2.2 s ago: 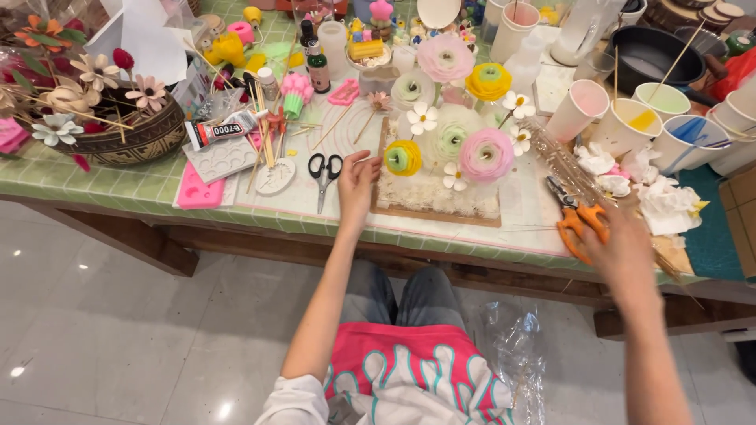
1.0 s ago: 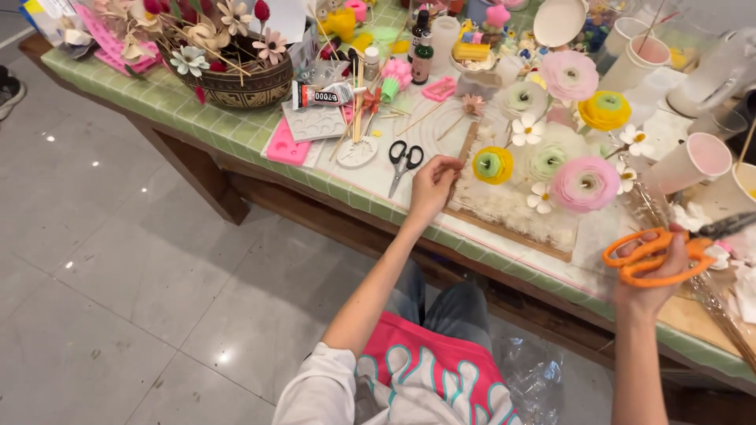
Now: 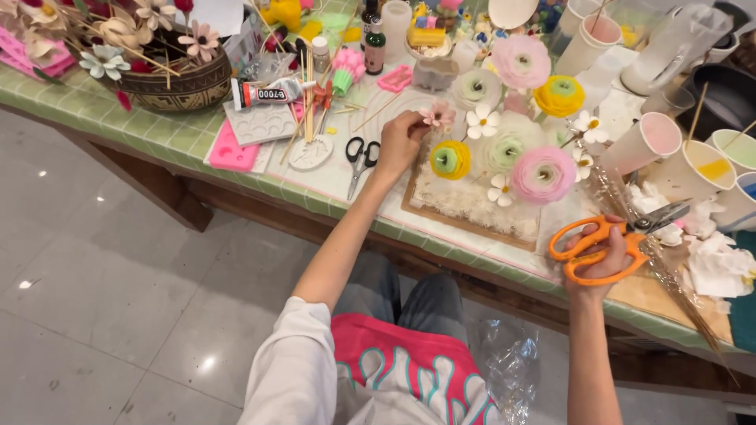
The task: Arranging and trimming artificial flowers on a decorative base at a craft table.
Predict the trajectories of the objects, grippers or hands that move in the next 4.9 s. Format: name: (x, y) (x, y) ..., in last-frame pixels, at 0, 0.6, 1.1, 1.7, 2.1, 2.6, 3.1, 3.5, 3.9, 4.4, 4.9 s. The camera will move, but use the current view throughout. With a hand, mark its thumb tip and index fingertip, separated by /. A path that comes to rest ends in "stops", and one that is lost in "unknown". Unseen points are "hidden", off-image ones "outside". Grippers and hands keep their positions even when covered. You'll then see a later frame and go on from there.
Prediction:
orange-handled shears: (612, 242) (606, 240) (612, 242) (611, 244) (599, 242) (580, 263) (599, 272) (411, 265) (372, 219) (401, 245) (423, 274)
small dusty-pink flower: (438, 116) (442, 122) (440, 121) (442, 121) (447, 124) (438, 120) (431, 114) (342, 119) (336, 143) (426, 100) (465, 116)
left hand: (425, 128)/(427, 121) (430, 124)/(433, 118) (426, 126)/(434, 120) (427, 128)/(433, 121) (428, 130)/(435, 123) (423, 133)/(428, 123) (422, 133)/(426, 123) (369, 134)/(373, 131) (357, 156)/(358, 151) (430, 120)/(430, 108) (458, 128)/(460, 120)
right hand: (617, 229)/(607, 218) (614, 227)/(604, 216) (614, 228)/(607, 215) (615, 229)/(608, 217) (569, 242)/(598, 230) (563, 250)/(578, 242) (574, 258)/(601, 250) (414, 249)/(392, 249) (381, 193)/(355, 212) (402, 227)/(384, 237) (417, 263)/(406, 267)

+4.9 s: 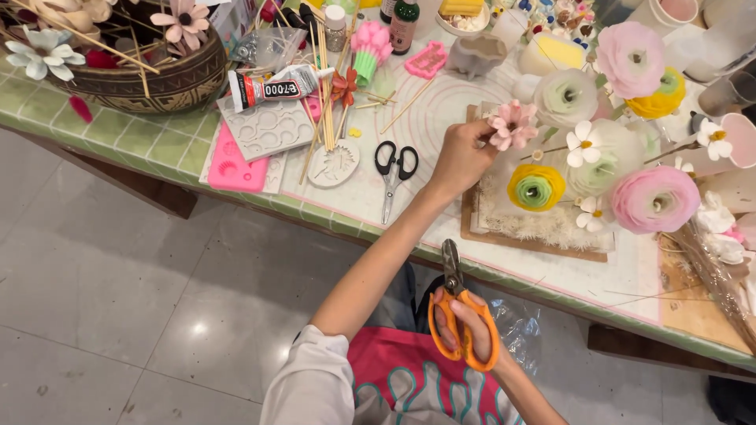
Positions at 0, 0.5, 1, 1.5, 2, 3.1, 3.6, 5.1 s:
orange-handled shears: (459, 312) (461, 312) (461, 316) (462, 316) (461, 318) (463, 323) (487, 333) (521, 355)
small dusty-pink flower: (513, 124) (516, 128) (519, 134) (513, 124) (520, 123) (523, 126) (515, 130) (538, 140)
right hand: (453, 301)/(437, 301) (456, 302)/(440, 300) (454, 305)/(438, 305) (454, 306)/(440, 304) (453, 308)/(440, 305) (455, 314)/(441, 310) (479, 327)/(463, 317) (516, 346)/(496, 333)

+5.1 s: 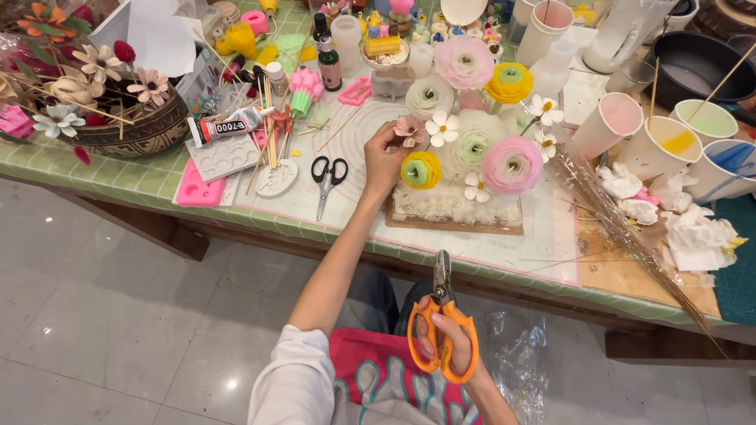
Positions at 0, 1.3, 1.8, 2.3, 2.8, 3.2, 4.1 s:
orange-handled shears: (443, 322) (431, 329) (428, 331) (428, 331) (428, 333) (425, 332) (420, 321)
small dusty-pink flower: (410, 130) (400, 130) (400, 130) (400, 130) (400, 130) (409, 126) (399, 118)
thin wooden stick: (340, 126) (342, 119) (399, 115) (407, 115) (350, 117) (337, 120) (337, 120)
left hand: (415, 141)/(414, 132) (323, 125)/(326, 125) (391, 139)/(389, 139) (391, 143)/(392, 139) (361, 130)/(360, 130) (415, 144)/(418, 133) (416, 132)/(415, 123)
right hand: (436, 314)/(422, 306) (423, 321)/(410, 315) (421, 322)/(408, 316) (420, 322)/(407, 316) (419, 323)/(406, 317) (417, 322)/(406, 317) (413, 313)/(401, 309)

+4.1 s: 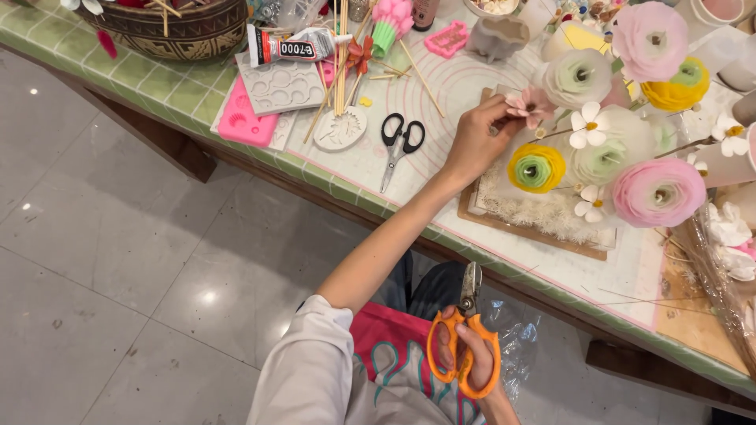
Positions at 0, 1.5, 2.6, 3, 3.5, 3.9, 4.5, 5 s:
small dusty-pink flower: (528, 107) (527, 104) (546, 112) (556, 114) (553, 121) (544, 115) (539, 115) (540, 110)
left hand: (523, 122)/(525, 110) (510, 117)/(515, 114) (520, 124)/(527, 113) (526, 132)/(534, 112) (529, 133)/(541, 121) (529, 127)/(528, 113) (525, 123)/(524, 116) (520, 125)/(520, 113)

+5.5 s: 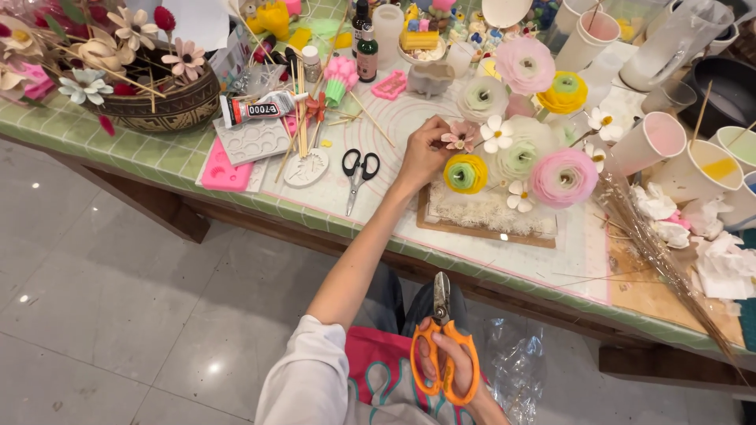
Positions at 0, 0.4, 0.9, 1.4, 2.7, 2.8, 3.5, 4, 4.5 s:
orange-handled shears: (443, 342) (445, 344) (447, 345) (444, 346) (444, 351) (449, 348) (655, 307) (573, 304) (424, 253)
left hand: (463, 147)/(464, 140) (465, 146)/(467, 140) (460, 147)/(457, 141) (455, 142)/(454, 135) (429, 174)/(431, 170) (430, 175)/(430, 167) (305, 142)/(300, 143) (216, 120)/(215, 113) outside
right hand: (437, 333)/(423, 327) (438, 334)/(422, 327) (441, 336)/(426, 328) (437, 339)/(423, 331) (430, 346)/(425, 339) (431, 346)/(427, 335) (638, 308)/(671, 294) (542, 308)/(553, 274) (400, 267)/(397, 232)

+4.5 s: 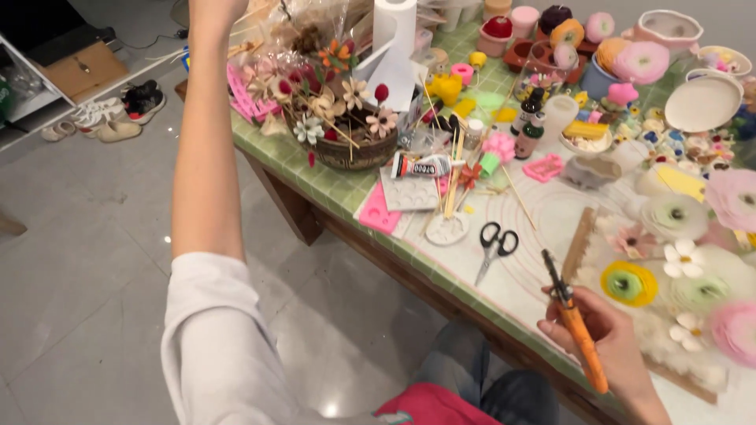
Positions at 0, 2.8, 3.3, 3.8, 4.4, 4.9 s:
orange-handled shears: (575, 325) (541, 331) (537, 328) (531, 334) (536, 344) (512, 335)
plastic-wrapped white pampas bundle: hidden (495, 62) (495, 62) (495, 62) (469, 53) (476, 74)
right hand: (545, 330)/(547, 295) (519, 342)/(519, 315) (516, 341)/(517, 313) (511, 347)/(513, 319) (510, 357)/(512, 325) (488, 340)/(489, 311)

